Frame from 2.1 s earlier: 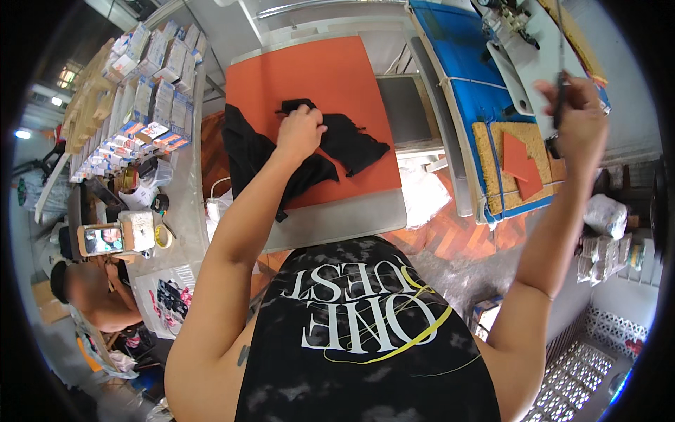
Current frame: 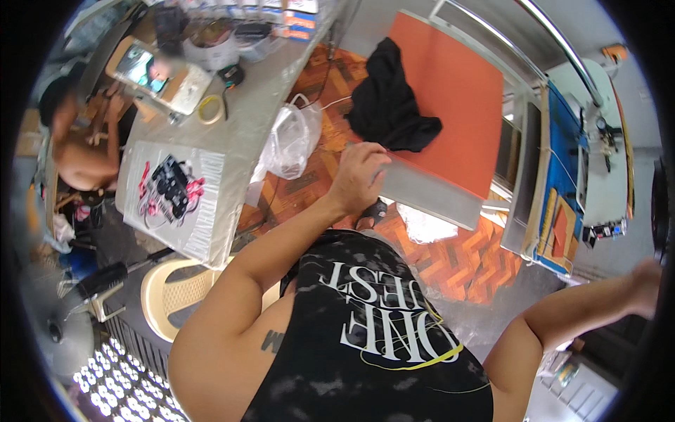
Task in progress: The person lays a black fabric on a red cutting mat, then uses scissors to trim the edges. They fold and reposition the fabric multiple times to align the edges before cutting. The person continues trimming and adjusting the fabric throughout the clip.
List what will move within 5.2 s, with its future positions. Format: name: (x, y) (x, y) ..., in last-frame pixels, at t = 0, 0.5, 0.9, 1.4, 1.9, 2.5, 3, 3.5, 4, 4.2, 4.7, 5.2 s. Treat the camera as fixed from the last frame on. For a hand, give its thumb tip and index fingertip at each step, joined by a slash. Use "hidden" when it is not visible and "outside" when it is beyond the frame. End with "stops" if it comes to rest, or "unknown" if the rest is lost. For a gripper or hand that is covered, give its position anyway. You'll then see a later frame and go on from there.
large black fabric piece: (388, 103) (388, 103) (388, 103) (388, 103) (388, 103) (327, 32) (462, 254) (609, 353) (582, 229) (625, 286) (399, 226) (463, 124)
small black fabric scrap: hidden (417, 237) (326, 188) (305, 150) stops
left hand: (382, 172)/(386, 160) (309, 192)/(310, 185) (313, 176)/(321, 175) (315, 161)/(311, 158) (322, 145)/(319, 136) outside (458, 231)/(458, 234) (386, 208)/(390, 201) (341, 210)/(341, 197) (332, 206)/(331, 192) (392, 239)/(405, 212) (403, 74)/(426, 63)

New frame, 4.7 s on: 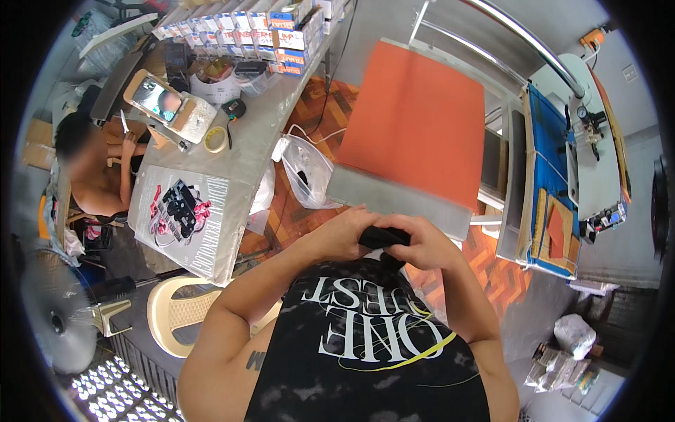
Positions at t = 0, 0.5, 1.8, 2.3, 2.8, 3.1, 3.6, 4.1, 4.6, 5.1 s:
large black fabric piece: (384, 238) (434, 136) (424, 156) (422, 156) stops
black-handled scissors: hidden hidden hidden hidden hidden (648, 182) (379, 172) (356, 174) (353, 177) (352, 183)
left hand: (376, 250)/(387, 224) (367, 97)/(387, 84) (332, 139)/(333, 134) (347, 122)/(356, 116) (335, 149)/(333, 146) (326, 154)/(326, 153) (324, 152)/(323, 152) (328, 157)/(327, 155) (323, 165)/(325, 165) (324, 165)/(325, 165)
right hand: (399, 249)/(385, 230) (501, 168)/(497, 160) (506, 203)/(507, 198) (628, 178)/(634, 179) (634, 190)/(636, 188) (643, 185)/(650, 180) (391, 174)/(370, 186) (365, 170)/(348, 186) (360, 176)/(347, 191) (358, 179)/(347, 195)

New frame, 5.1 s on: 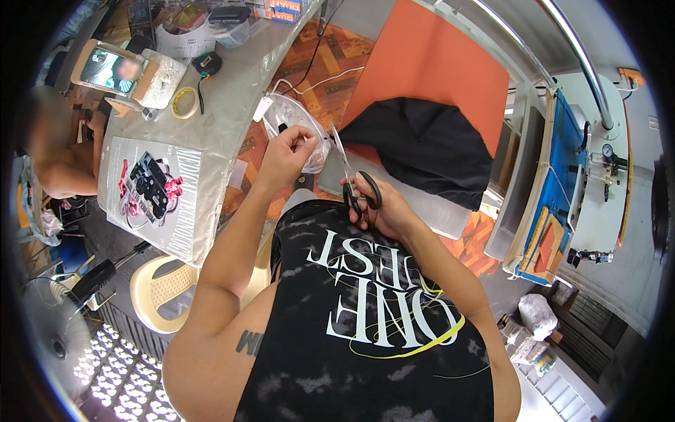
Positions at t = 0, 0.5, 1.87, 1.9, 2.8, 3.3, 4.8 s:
black-handled scissors: (350, 173) (349, 181) (358, 194) (358, 194) (349, 174) (347, 176) (629, 244)
left hand: (316, 142)/(317, 141) (325, 140)/(324, 137) (320, 155)/(320, 159) (320, 156)/(319, 160) (305, 151)/(308, 155) (303, 154)/(305, 158) (311, 124)/(312, 116)
right hand: (359, 172)/(342, 184) (358, 178)/(341, 191) (366, 194)/(355, 206) (365, 193)/(354, 205) (347, 184)/(347, 187) (343, 184)/(344, 188) (625, 248)/(629, 247)

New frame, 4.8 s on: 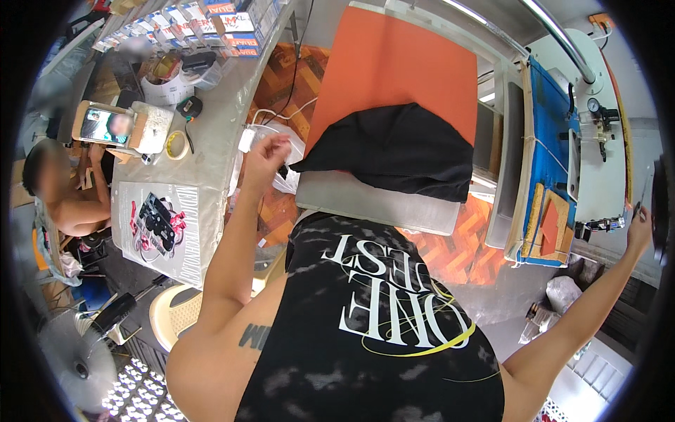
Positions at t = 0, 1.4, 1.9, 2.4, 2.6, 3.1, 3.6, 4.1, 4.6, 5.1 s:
large black fabric piece: (399, 150) (399, 150) (399, 150) (399, 150) (399, 150) (405, 147) (426, 145) (411, 63) (359, 50) (400, 137)
left hand: (286, 148)/(287, 140) (360, 148)/(363, 142) (361, 150)/(363, 145) (361, 151)/(363, 146) (361, 151)/(363, 146) (361, 152)/(361, 143) (395, 142)/(396, 135) outside outside (431, 85)/(429, 72)
right hand: (637, 208)/(642, 206) (573, 394)/(587, 396) (565, 402)/(576, 410) (570, 400)/(579, 412) (574, 394)/(582, 407) (534, 299)/(542, 295) (441, 170)/(444, 158) (566, 144)/(562, 131) (584, 133)/(578, 126) (430, 139)/(428, 124)

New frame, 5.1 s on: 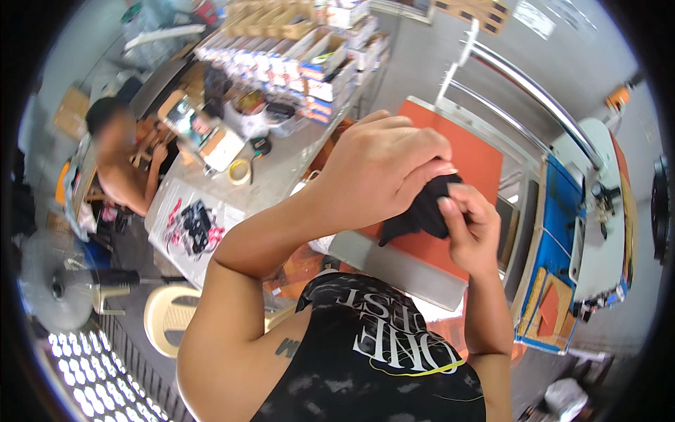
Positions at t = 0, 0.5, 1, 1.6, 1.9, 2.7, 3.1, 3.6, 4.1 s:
large black fabric piece: (424, 211) (399, 201) (487, 124) (432, 198) (427, 200) (424, 209) (418, 205) (412, 202) (404, 205)
left hand: (440, 162)/(438, 154) (305, 80)/(298, 73) (365, 28)/(371, 28) (339, 191)/(339, 189) (338, 198)/(335, 196) (331, 205)/(333, 208) (334, 206)/(337, 210) (319, 174)/(325, 179) (355, 84)/(356, 90)
right hand: (442, 205)/(441, 194) (470, 296)/(479, 285) (582, 226)/(584, 217) (482, 277)/(485, 267) (477, 277)/(483, 270) (489, 284)/(485, 281) (494, 272)/(494, 273) (514, 273)/(515, 265) (535, 272)/(537, 250)

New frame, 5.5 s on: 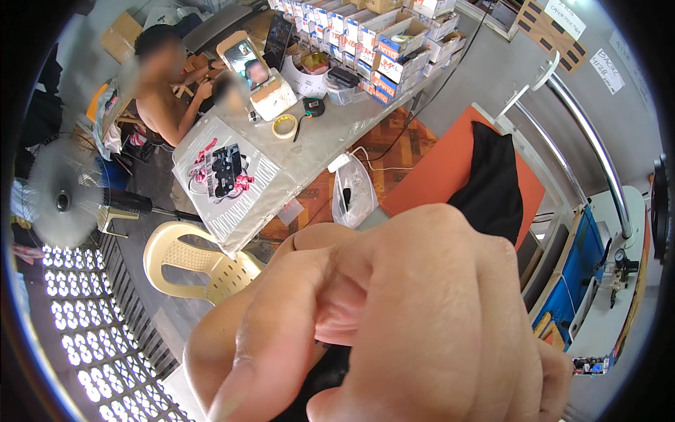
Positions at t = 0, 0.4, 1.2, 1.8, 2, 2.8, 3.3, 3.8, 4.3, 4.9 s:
large black fabric piece: (489, 188) (489, 200) (457, 221) (473, 211) (522, 143) (468, 188) (468, 196) (468, 194) (474, 192) (474, 192)
left hand: outside (469, 270)/(445, 260) (424, 231)/(428, 244) (472, 106)/(484, 121) (517, 44)/(520, 45) (403, 188)/(401, 193) (403, 205)/(398, 209) (401, 210)/(390, 216) (418, 198)/(416, 195) (441, 230)/(452, 207)
right hand: (418, 266)/(424, 251) (426, 265)/(435, 250) (478, 289)/(474, 277) (588, 272)/(579, 247) (623, 207)/(608, 185) (472, 263)/(468, 267) (468, 276)/(465, 283) (471, 277)/(469, 287) (492, 261)/(497, 261) (458, 227)/(481, 217)

